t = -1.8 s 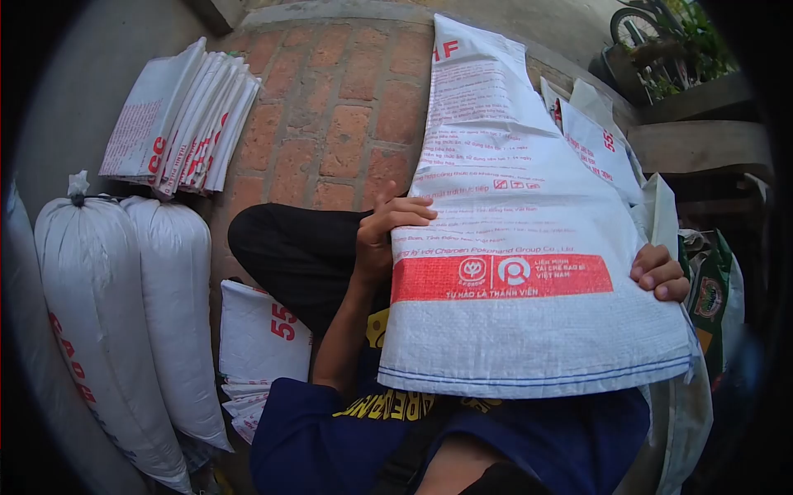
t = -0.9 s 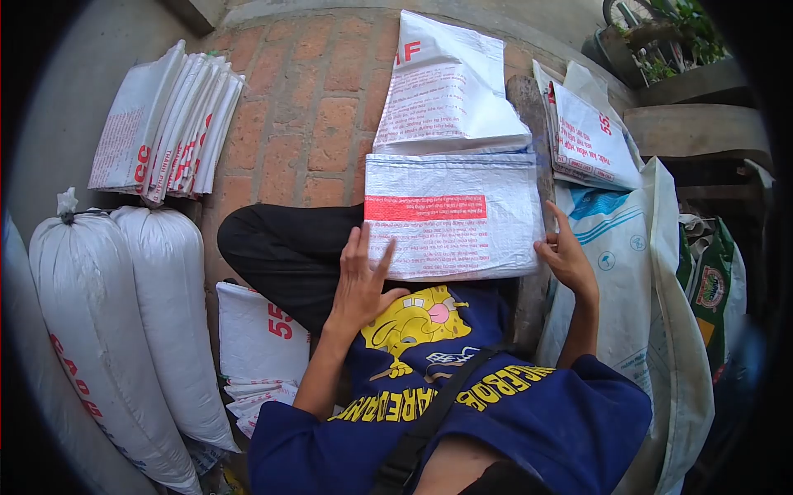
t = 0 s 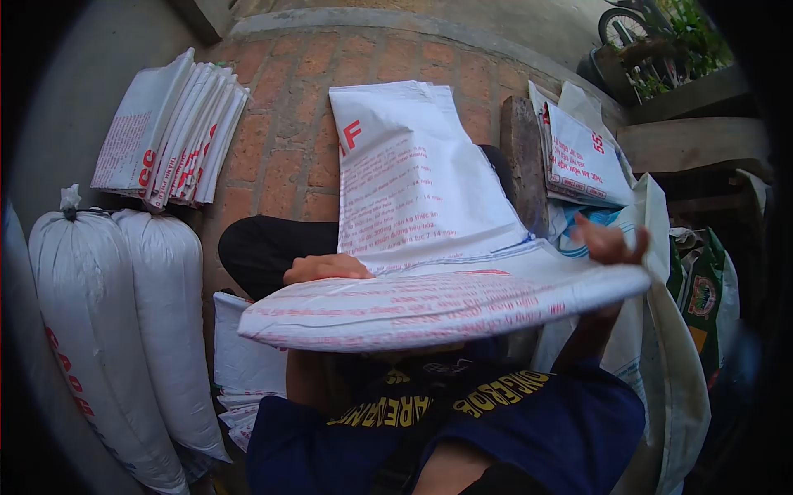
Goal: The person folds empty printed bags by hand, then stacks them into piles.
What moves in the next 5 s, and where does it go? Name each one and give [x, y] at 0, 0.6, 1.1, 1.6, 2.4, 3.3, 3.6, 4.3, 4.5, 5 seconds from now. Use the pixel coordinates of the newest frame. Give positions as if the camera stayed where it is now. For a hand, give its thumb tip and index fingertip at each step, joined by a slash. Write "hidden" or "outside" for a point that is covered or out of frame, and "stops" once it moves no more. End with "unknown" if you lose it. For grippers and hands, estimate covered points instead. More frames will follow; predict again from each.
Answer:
white woven bag with red print: [428, 235] [413, 200] [410, 197] [423, 238] [416, 213] [633, 154] [605, 159] [596, 164] [587, 156] [587, 156]
left hand: [332, 306]/[355, 278] [350, 261]/[334, 250] [355, 288]/[355, 261] [356, 287]/[358, 258] [358, 242]/[331, 238] [340, 213]/[333, 215] [341, 216]/[336, 216] [341, 215]/[336, 217] [338, 213]/[333, 217] [337, 250]/[333, 241]
right hand: [596, 263]/[585, 234] [493, 233]/[507, 209] [504, 260]/[483, 237] [567, 279]/[575, 239] [482, 230]/[508, 218] [600, 138]/[597, 142] [572, 143]/[572, 139] [563, 120]/[554, 113] [509, 83]/[493, 80] [443, 147]/[462, 137]

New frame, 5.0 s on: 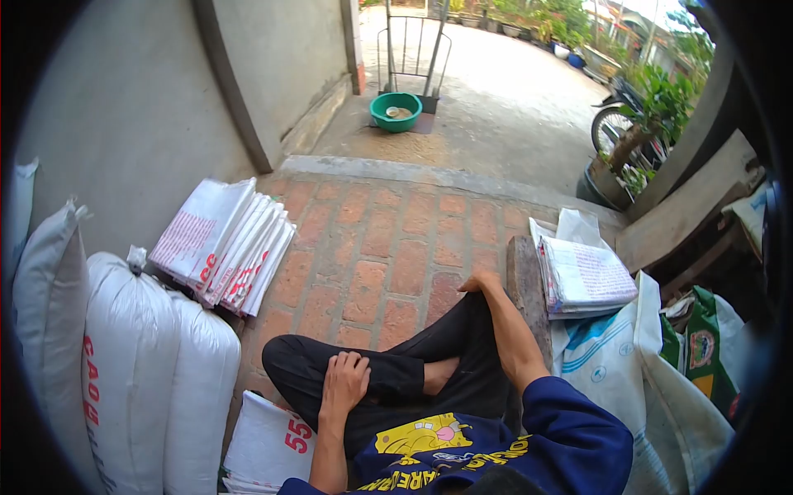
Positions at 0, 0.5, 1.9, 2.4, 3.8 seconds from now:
white woven bag with red print: [269, 443] [271, 446] [333, 390] [354, 390] [367, 374]
left hand: [364, 368]/[362, 361] [270, 448]/[247, 453] [420, 433]/[421, 423] [289, 374]/[268, 367] [326, 340]/[307, 339]
right hand: [455, 289]/[472, 278] [461, 286]/[475, 278] [417, 286]/[402, 292] [399, 332]/[390, 323] [370, 360]/[372, 355]

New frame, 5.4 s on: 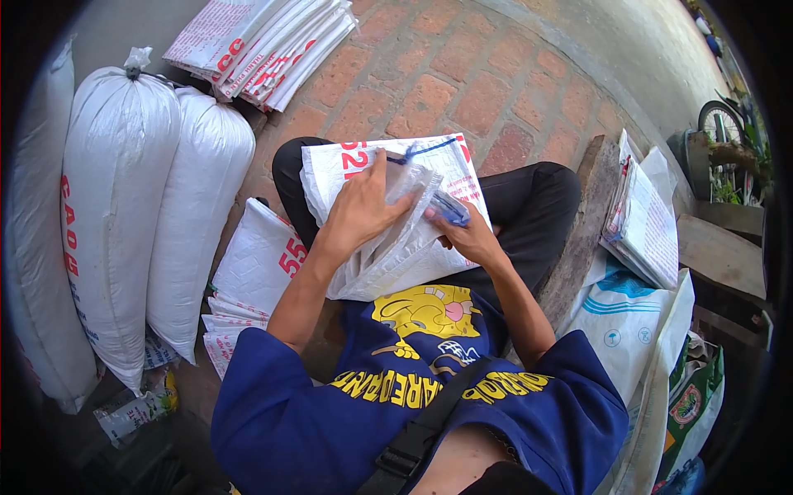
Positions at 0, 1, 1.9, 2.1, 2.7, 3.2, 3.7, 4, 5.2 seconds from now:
white woven bag with red print: [394, 210] hidden [566, 85] [553, 70] hidden [495, 58] [518, 105] [499, 130] [477, 129]

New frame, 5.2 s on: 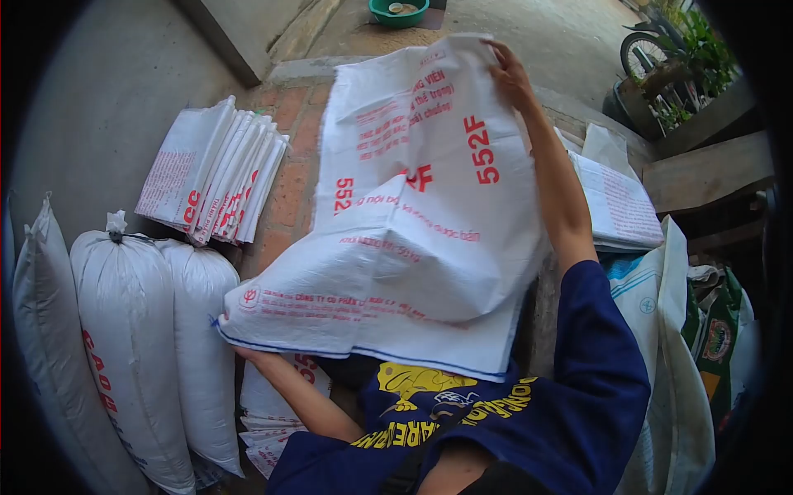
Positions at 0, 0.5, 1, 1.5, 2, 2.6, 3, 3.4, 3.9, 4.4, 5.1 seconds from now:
white woven bag with red print: [409, 210] [407, 212] [401, 228] [404, 237] [403, 213] [408, 166] [472, 1] [435, 94] [407, 163] [411, 182] [462, 201]
left hand: [221, 323]/[230, 300] [222, 320]/[230, 300] [204, 315]/[215, 298] [191, 353]/[184, 326] [220, 309]/[232, 300] [239, 160]/[252, 150] unknown
right hand: [493, 71]/[487, 49] [525, 143]/[536, 135] [524, 238]/[543, 210] [553, 251]/[571, 229] [560, 193]/[560, 191] [528, 182]/[517, 188] unknown

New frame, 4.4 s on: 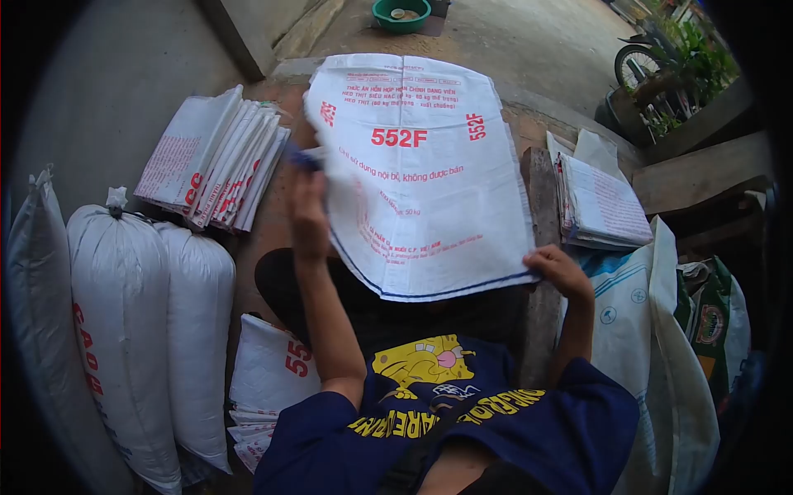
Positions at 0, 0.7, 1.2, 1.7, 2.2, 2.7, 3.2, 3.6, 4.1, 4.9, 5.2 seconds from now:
white woven bag with red print: [415, 167] [461, 189] [459, 199] [443, 256] [437, 222] [436, 211] [424, 278] [414, 326] [364, 331] [281, 346] [292, 326]
left hand: [319, 189]/[312, 169] [509, 322]/[530, 291] [397, 294]/[411, 280] [348, 288]/[334, 263] [372, 276]/[361, 261] [362, 301]/[372, 283] [351, 325]/[359, 297] [310, 349]/[328, 330] [248, 385]/[259, 382] [131, 373]/[129, 370] [123, 375]/[119, 370]
right hand: [524, 256]/[523, 272] [527, 292]/[515, 287] [533, 269]/[551, 228] [546, 283]/[542, 260] [511, 241]/[519, 230] [508, 294]/[490, 269] [589, 343]/[550, 313] [382, 241]/[349, 217] [399, 119]/[394, 125] [340, 195]/[340, 195] [355, 146]/[361, 151]

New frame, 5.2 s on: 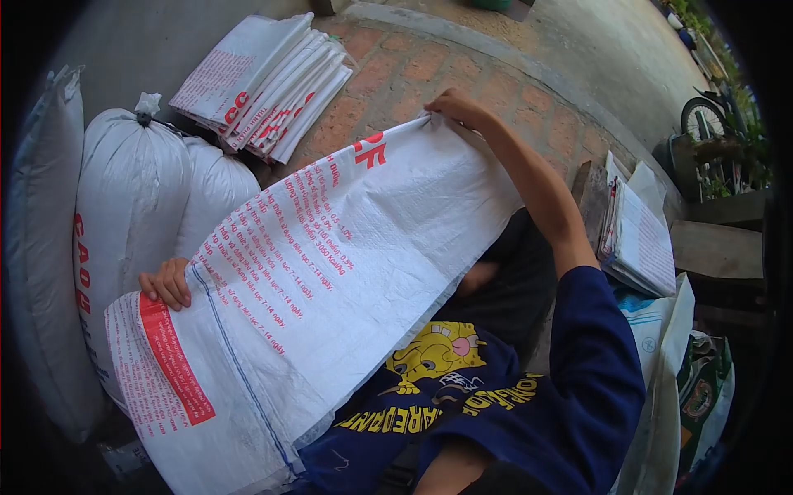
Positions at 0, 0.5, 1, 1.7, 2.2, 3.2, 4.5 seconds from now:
white woven bag with red print: [316, 278] [301, 285] [281, 287] [355, 216] [356, 188] [406, 221] [511, 266]
left hand: [116, 298]/[113, 293] [111, 295]/[107, 288] [103, 296]/[99, 288] [234, 205]/[247, 185] [251, 211]/[271, 186] [324, 234]/[298, 219] [414, 308]/[416, 290]
right hand: [425, 105]/[430, 111] [421, 130]/[423, 133] [406, 201]/[430, 205] [470, 114]/[470, 62] [436, 235]/[444, 187] [505, 206]/[480, 215] [572, 312]/[622, 244]

